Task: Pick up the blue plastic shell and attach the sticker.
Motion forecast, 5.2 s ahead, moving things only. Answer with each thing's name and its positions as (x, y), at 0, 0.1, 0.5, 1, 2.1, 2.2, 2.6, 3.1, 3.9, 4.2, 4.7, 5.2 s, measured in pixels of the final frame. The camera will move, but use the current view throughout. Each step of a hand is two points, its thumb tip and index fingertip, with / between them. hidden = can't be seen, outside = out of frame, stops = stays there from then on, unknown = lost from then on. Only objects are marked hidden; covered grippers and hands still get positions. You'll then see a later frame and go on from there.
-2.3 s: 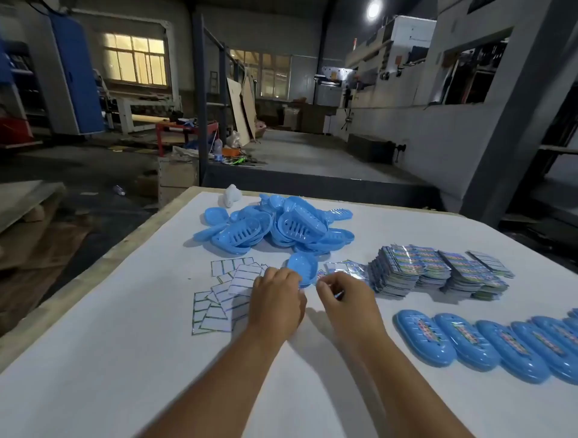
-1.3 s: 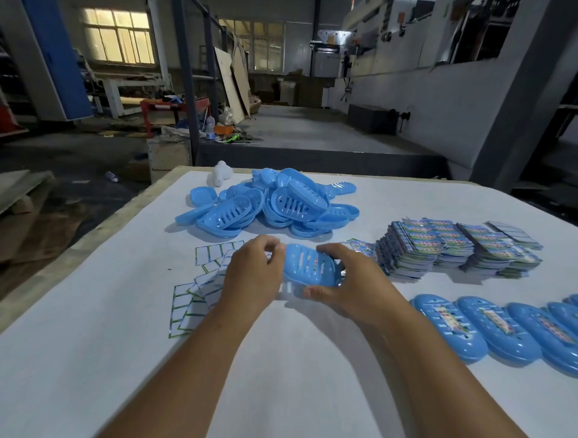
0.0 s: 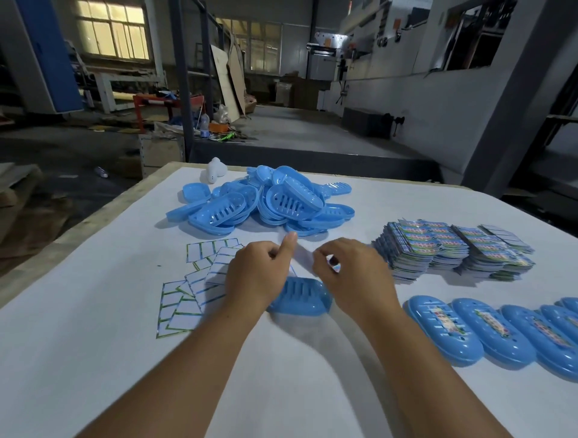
sticker backing sheet: (296, 264) (291, 266) (314, 260) (321, 262) (321, 267) (320, 268) (320, 268) (322, 268) (303, 257) (310, 258) (306, 258) (313, 255)
small colorful sticker: hidden hidden (313, 249) (318, 251) hidden hidden hidden hidden (303, 245) (308, 247) (303, 245) (283, 239)
small colorful sticker: hidden hidden (313, 266) (321, 267) hidden hidden hidden hidden (302, 262) (304, 261) (308, 259) (311, 257)
small colorful sticker: hidden hidden (313, 283) (323, 284) hidden hidden hidden hidden (300, 281) (303, 280) (306, 278) (310, 276)
left hand: (293, 232)/(278, 271) (288, 236)/(281, 265) (302, 247)/(306, 256) (297, 249)/(300, 266) (310, 255)/(312, 262) (309, 255)/(311, 262) (309, 258)/(309, 264) (307, 260)/(310, 264) (290, 239)/(289, 242) (307, 242)/(305, 248) (296, 240)/(299, 250) (269, 234)/(268, 245)
right hand: (318, 253)/(318, 261) (303, 263)/(304, 274) (322, 241)/(330, 224) (325, 239)/(331, 224) (326, 258)/(326, 274) (325, 258)/(325, 276) (325, 261)/(328, 276) (323, 260)/(331, 273) (312, 248)/(306, 255) (313, 246)/(307, 254) (317, 243)/(310, 257) (332, 241)/(328, 261)

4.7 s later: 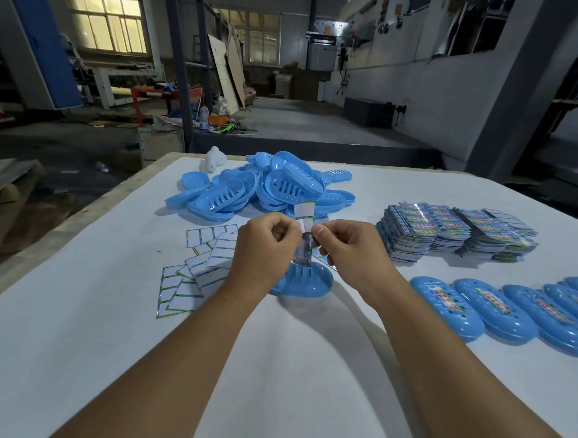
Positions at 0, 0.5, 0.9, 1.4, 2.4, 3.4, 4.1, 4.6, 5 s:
sticker backing sheet: (303, 235) (311, 235) (278, 253) (242, 283) stops
small colorful sticker: (302, 227) (281, 222) (246, 204) (261, 220) (304, 246) (301, 268) hidden hidden (313, 273)
small colorful sticker: (307, 241) (311, 240) (280, 256) (240, 280) stops
small colorful sticker: (305, 257) (309, 256) (279, 271) (238, 296) stops
left hand: (295, 222)/(298, 232) (267, 216)/(267, 228) (232, 199)/(230, 206) (272, 218)/(251, 215) (282, 230)/(270, 245) (290, 259)/(281, 269) (300, 258)/(282, 266) (298, 257)/(276, 251) (280, 240)/(275, 247)
right hand: (315, 225)/(308, 239) (332, 223)/(327, 244) (299, 242)/(301, 267) (308, 232)/(302, 247) (319, 241)/(319, 251) (307, 263)/(315, 271) (307, 262)/(323, 277) (300, 260)/(309, 245) (290, 288)/(303, 251)

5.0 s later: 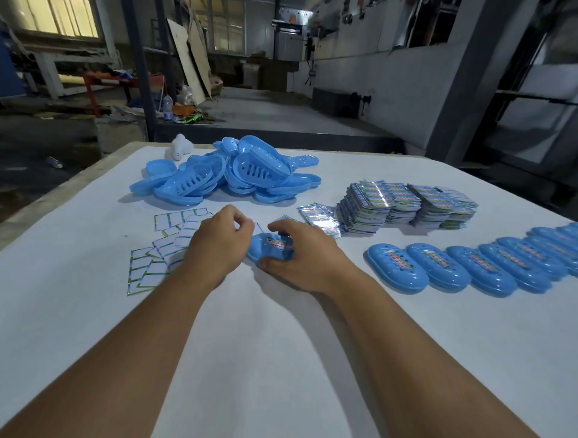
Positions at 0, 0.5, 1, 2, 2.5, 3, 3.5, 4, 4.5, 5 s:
blue slotted plastic shell: (275, 248) (354, 263) (396, 260) (400, 267) stops
blue slotted plastic shell: (183, 182) (183, 182) (183, 182) (187, 177) (200, 158) (267, 209) (279, 224) (274, 249) (275, 255) (275, 255)
sticker backing sheet: (210, 253) (210, 253) (210, 253) (210, 253) (210, 253) (210, 253) (210, 253) (215, 254) (229, 222) (266, 210)
small colorful sticker: (279, 244) hidden hidden (402, 260) stops
small colorful sticker: (210, 255) (210, 255) (210, 255) (210, 255) (210, 255) hidden hidden hidden (232, 230) (269, 218)
small colorful sticker: (207, 264) (207, 264) (207, 264) (207, 264) (207, 264) (207, 264) (207, 264) (214, 268) (231, 246) (272, 233)
left hand: (248, 217)/(244, 225) (252, 220)/(248, 229) (250, 219)/(245, 227) (194, 188)/(185, 186) (197, 171)/(195, 173) (248, 210)/(256, 216) (232, 218)/(235, 228) (234, 249)/(205, 223) (244, 208)/(234, 206) (252, 220)/(250, 205)
right hand: (259, 260)/(271, 227) (334, 263)/(355, 253) (374, 256)/(386, 237) (280, 212)/(280, 200) (282, 212)/(283, 206) (254, 223)/(275, 187) (273, 245)/(272, 212) (269, 265)/(265, 233) (258, 235)/(262, 212) (272, 216)/(275, 197)

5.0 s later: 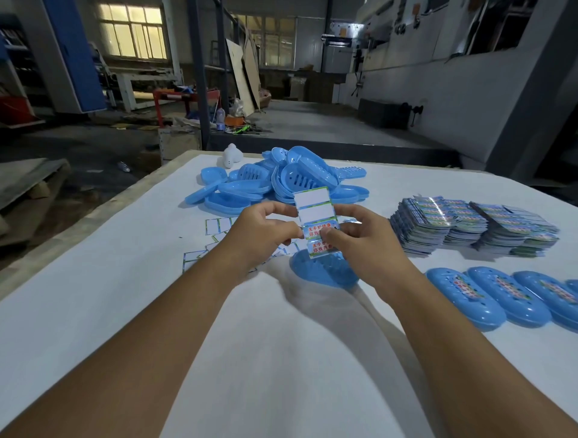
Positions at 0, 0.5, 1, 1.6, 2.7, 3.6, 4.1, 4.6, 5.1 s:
sticker backing sheet: (318, 222) (308, 219) (312, 218) (312, 221) (299, 240) (265, 282) stops
small colorful sticker: (320, 230) (307, 227) (313, 227) (311, 230) (269, 197) (314, 234) (319, 232) (323, 241) (325, 242)
small colorful sticker: (322, 247) (307, 243) (312, 243) hidden (299, 261) (267, 292) stops
left hand: (301, 231)/(299, 216) (290, 224)/(296, 216) (313, 223)/(306, 223) (312, 229)/(309, 230) (254, 194)/(250, 203) (302, 214)/(268, 217) (301, 221)/(269, 217) (312, 228)/(305, 238) (316, 236)/(307, 243)
right hand: (321, 228)/(325, 209) (326, 223)/(318, 229) (319, 224)/(311, 232) (317, 230)/(309, 239) (321, 242)/(322, 262) (322, 239)/(327, 246) (328, 239)/(337, 246) (339, 238)/(349, 254) (340, 241)/(343, 255)

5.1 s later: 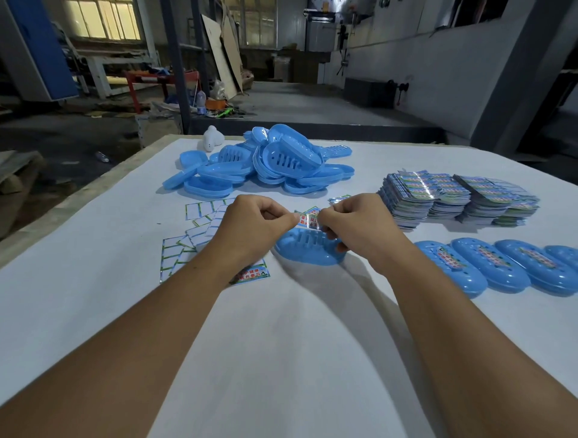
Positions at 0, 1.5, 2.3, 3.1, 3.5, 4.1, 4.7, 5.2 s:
blue slotted plastic shell: (310, 246) (310, 246) (303, 245) (416, 259) (440, 259) (446, 267) stops
blue slotted plastic shell: (208, 188) (208, 188) (208, 188) (208, 188) (208, 188) (200, 184) (226, 180) (297, 211)
small colorful sticker: (308, 220) hidden (309, 238) hidden hidden (448, 257) stops
left hand: (299, 215)/(290, 223) (306, 230)/(290, 234) (266, 201)/(263, 211) (266, 205)/(266, 213) (250, 202)/(251, 211) (218, 199)/(219, 184) (214, 163)/(219, 168) (253, 204)/(251, 212)
right hand: (323, 219)/(327, 233) (316, 234)/(325, 241) (296, 259)/(299, 220) (389, 258)/(411, 231) (389, 241)/(399, 217) (304, 204)/(310, 194) (294, 208)/(299, 192) (288, 231)/(308, 195)

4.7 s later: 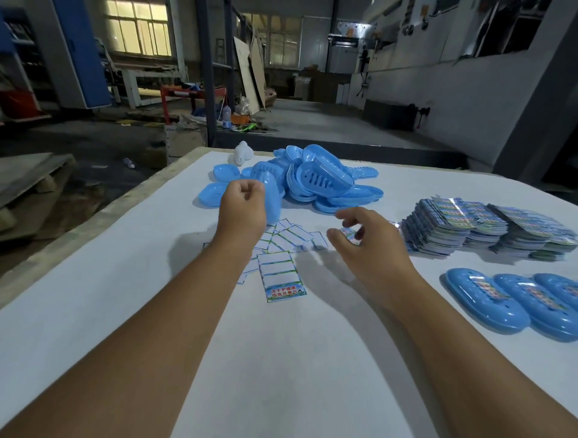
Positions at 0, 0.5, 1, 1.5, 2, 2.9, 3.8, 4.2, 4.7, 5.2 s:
blue slotted plastic shell: (268, 198) (336, 232) (334, 263) (338, 267) stops
sticker backing sheet: (281, 276) (281, 276) (281, 280) (309, 261) (352, 213) (331, 207) (333, 212) (348, 217) (305, 241) (279, 268)
small colorful sticker: (285, 291) (285, 291) (283, 293) (324, 285) (347, 242) (331, 226) (313, 231) (318, 232) (326, 233) (334, 234)
left hand: (257, 180)/(261, 186) (291, 221)/(287, 229) (290, 270)/(298, 244) (310, 232)/(316, 214) (328, 231)/(329, 220) (325, 219)/(323, 224) (309, 226)/(310, 232) (295, 225)/(297, 230) (286, 188)/(271, 197) (313, 206)/(278, 213)
right hand: (332, 228)/(336, 212) (326, 251)/(344, 216) (331, 278)/(339, 238) (311, 254)/(311, 236) (333, 221)/(333, 217) (336, 226)/(338, 211) (348, 233)/(348, 221) (365, 232)/(371, 219) (323, 254)/(327, 242) (337, 231)/(340, 247)

